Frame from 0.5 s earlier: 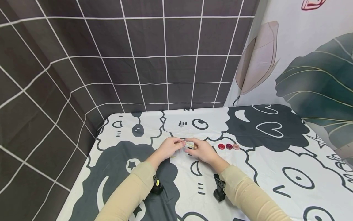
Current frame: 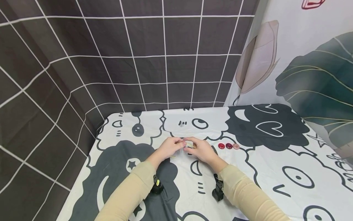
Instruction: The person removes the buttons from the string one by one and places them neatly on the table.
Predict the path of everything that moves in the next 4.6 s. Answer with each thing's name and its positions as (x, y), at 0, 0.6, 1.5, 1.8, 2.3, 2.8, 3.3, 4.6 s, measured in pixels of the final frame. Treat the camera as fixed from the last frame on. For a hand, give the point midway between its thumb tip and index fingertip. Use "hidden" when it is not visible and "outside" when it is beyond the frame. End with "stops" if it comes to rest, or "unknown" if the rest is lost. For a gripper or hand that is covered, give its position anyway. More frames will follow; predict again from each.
yellow string: (190, 144) (192, 144) (193, 144) (193, 144) (194, 144) (195, 143) stops
dusty pink button: (184, 143) (188, 143) (193, 144) (195, 144) (198, 143) (201, 143) (204, 142) (209, 141)
right hand: (186, 144) (189, 145) (195, 144) (196, 145) (199, 144) (202, 143) (205, 143) (211, 143)

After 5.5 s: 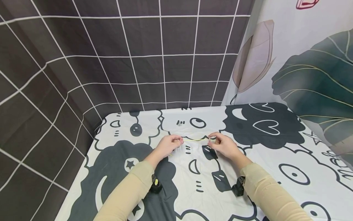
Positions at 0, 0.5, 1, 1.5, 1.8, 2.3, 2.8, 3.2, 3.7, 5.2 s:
dusty pink button: (210, 141) (212, 140) (214, 139) (217, 140) (218, 139) (222, 139) (225, 139) (229, 139) (234, 140) (242, 144)
right hand: (211, 141) (214, 141) (216, 141) (219, 141) (220, 141) (224, 140) (227, 140) (231, 140) (235, 140) (246, 144)

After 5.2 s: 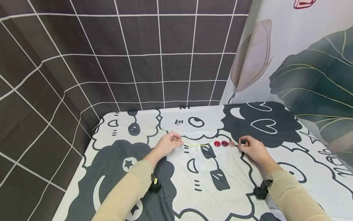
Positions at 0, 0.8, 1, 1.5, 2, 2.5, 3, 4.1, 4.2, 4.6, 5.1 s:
right hand: (243, 143) (244, 144) (243, 145) (243, 144) (243, 144) (243, 142) (235, 142) (224, 142) (223, 142) (219, 142) (216, 143)

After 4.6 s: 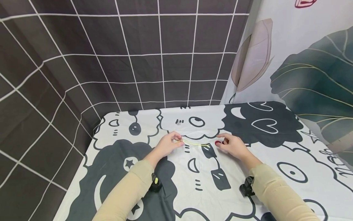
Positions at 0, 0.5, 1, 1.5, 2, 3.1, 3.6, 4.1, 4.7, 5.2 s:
yellow string: (195, 145) (195, 145) (196, 145) (196, 145) (195, 145) (192, 143) (191, 143) stops
right hand: (220, 142) (217, 142) (213, 142) (206, 143) (203, 144) (195, 142) (193, 141) (190, 142) (188, 143) (186, 142)

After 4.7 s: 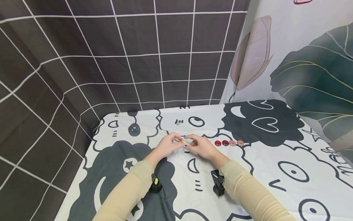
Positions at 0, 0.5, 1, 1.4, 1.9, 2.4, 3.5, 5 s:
brownish button: hidden hidden (183, 142) (184, 142) (186, 142) (189, 143) (195, 143) (202, 142)
right hand: (187, 143) (186, 143) (185, 144) (186, 144) (188, 143) (191, 143) (196, 144) (204, 143)

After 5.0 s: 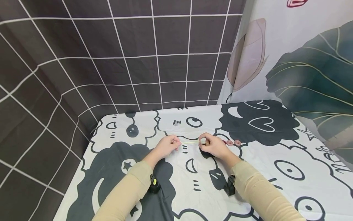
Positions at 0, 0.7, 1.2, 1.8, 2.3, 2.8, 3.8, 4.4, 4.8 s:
brownish button: (200, 142) (202, 142) (204, 141) (206, 141) (209, 141) (210, 141) (216, 139) (221, 138) (225, 138)
right hand: (202, 143) (203, 143) (206, 143) (208, 142) (211, 142) (212, 142) (219, 140) (224, 140) (228, 141)

